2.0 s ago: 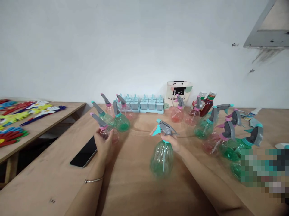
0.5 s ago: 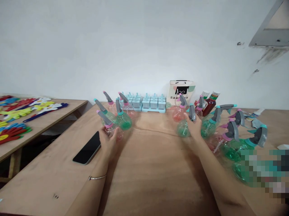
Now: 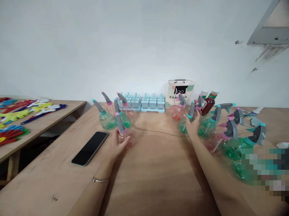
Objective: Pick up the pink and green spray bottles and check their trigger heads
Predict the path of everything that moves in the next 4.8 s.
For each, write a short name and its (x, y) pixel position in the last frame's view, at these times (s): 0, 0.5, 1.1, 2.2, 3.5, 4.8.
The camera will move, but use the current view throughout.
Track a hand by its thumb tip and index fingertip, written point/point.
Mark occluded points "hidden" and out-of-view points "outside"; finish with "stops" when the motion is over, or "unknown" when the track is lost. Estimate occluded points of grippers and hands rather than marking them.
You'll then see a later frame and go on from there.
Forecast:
pink spray bottle: (125, 135) (148, 143) (164, 156) (167, 159) (161, 153) (197, 138)
green spray bottle: (122, 118) (122, 118) (122, 118) (129, 126) hidden (135, 131)
left hand: (129, 136)/(123, 129) (154, 152)/(146, 134) (131, 132)/(121, 125) (135, 132)/(128, 123) unknown
right hand: (186, 115)/(197, 109) (150, 140)/(155, 121) (160, 129)/(154, 131) (161, 126)/(155, 131) (158, 130)/(155, 135) (181, 141)/(186, 134)

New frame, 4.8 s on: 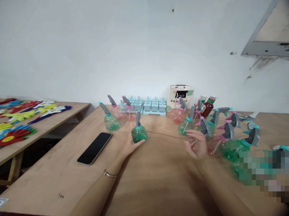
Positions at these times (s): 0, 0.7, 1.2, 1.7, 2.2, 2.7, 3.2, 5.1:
green spray bottle: (140, 131) (156, 146) (166, 155) (164, 164) (164, 161) (162, 158) (163, 157) (220, 161)
green spray bottle: (111, 120) (111, 120) (111, 120) (111, 119) (125, 129) (132, 133) (131, 132) (147, 142)
left hand: (144, 139)/(137, 126) (160, 159)/(152, 139) (123, 131)/(118, 126) (119, 120)/(104, 115) (131, 134)/(120, 127) (137, 138)/(129, 128) (137, 138)/(129, 128) (151, 150)/(143, 137)
right hand: (183, 141)/(188, 134) (153, 134)/(155, 124) (164, 131)/(156, 129) (163, 136)/(153, 134) (164, 134)/(154, 131) (164, 133)/(155, 130) (165, 132)/(156, 127) (174, 164)/(176, 151)

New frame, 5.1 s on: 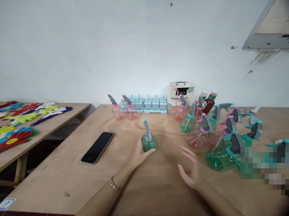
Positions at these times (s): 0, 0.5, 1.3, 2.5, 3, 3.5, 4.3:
green spray bottle: (149, 140) (157, 145) (164, 159) (161, 160) (163, 137) (169, 113) (168, 111)
pink spray bottle: (131, 111) (131, 111) (131, 111) hidden (135, 112) (142, 141) (155, 145)
left hand: (153, 148)/(145, 135) (155, 155)/(152, 139) (147, 145)/(145, 136) unknown
right hand: (176, 161)/(178, 148) (151, 134)/(149, 128) (162, 126)/(155, 132) (159, 129)/(153, 135) (167, 115)/(163, 115) (168, 101)/(169, 100) (151, 146)/(151, 128)

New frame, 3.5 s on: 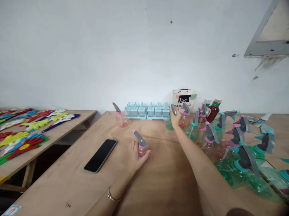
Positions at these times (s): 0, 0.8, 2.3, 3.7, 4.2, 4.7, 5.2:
pink spray bottle: (144, 150) (156, 155) (171, 170) (176, 134) (176, 131) stops
pink spray bottle: (121, 117) (121, 117) (121, 117) (121, 117) (121, 117) (132, 128) (147, 144)
left hand: (148, 150)/(143, 142) (158, 163)/(155, 147) (159, 168)/(158, 150) (159, 168)/(157, 151) (141, 141)/(133, 132) unknown
right hand: (171, 108)/(171, 107) (153, 156)/(153, 137) (169, 137)/(158, 140) (175, 126)/(177, 120) (172, 132)/(183, 123) (172, 134)/(184, 126) (164, 153)/(169, 137)

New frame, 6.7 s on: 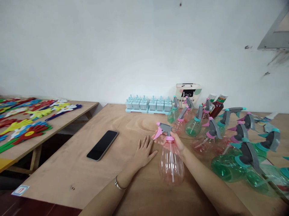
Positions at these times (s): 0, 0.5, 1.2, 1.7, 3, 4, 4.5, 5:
pink spray bottle: (171, 160) (173, 161) (171, 159) (169, 156) (160, 149) (161, 150) (166, 153) (161, 158)
green spray bottle: (261, 179) (261, 179) (261, 179) (261, 179) (261, 179) (262, 175) (241, 169) (241, 169)
left hand: (156, 152)/(153, 140) (156, 152)/(153, 140) (156, 152)/(153, 140) (155, 152)/(153, 140) (161, 160)/(155, 136) (162, 157)/(157, 139) (164, 143)/(160, 124) (159, 140)/(159, 140)
right hand: (169, 130)/(156, 135) (173, 131)/(160, 135) (175, 128)/(159, 126) (172, 129)/(161, 128) (164, 163)/(166, 144) (250, 177)/(279, 175) (215, 187)/(228, 179) (173, 156)/(170, 148)

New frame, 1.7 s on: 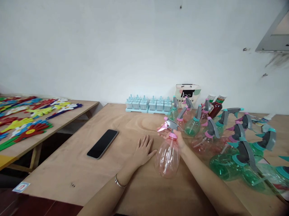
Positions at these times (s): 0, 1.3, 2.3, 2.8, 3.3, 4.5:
pink spray bottle: (168, 153) (160, 148) (161, 149) (166, 151) (161, 156) (166, 168)
green spray bottle: (259, 177) (259, 177) (258, 173) (239, 168) stops
left hand: (155, 151)/(153, 139) (160, 158)/(155, 135) (162, 156)/(157, 138) (164, 141)/(160, 123) (159, 138)/(159, 139) (164, 149)/(165, 143)
right hand: (172, 128)/(161, 127) (163, 161)/(165, 143) (246, 176)/(275, 173) (213, 185)/(225, 177) (172, 154)/(170, 147) (172, 157)/(170, 149)

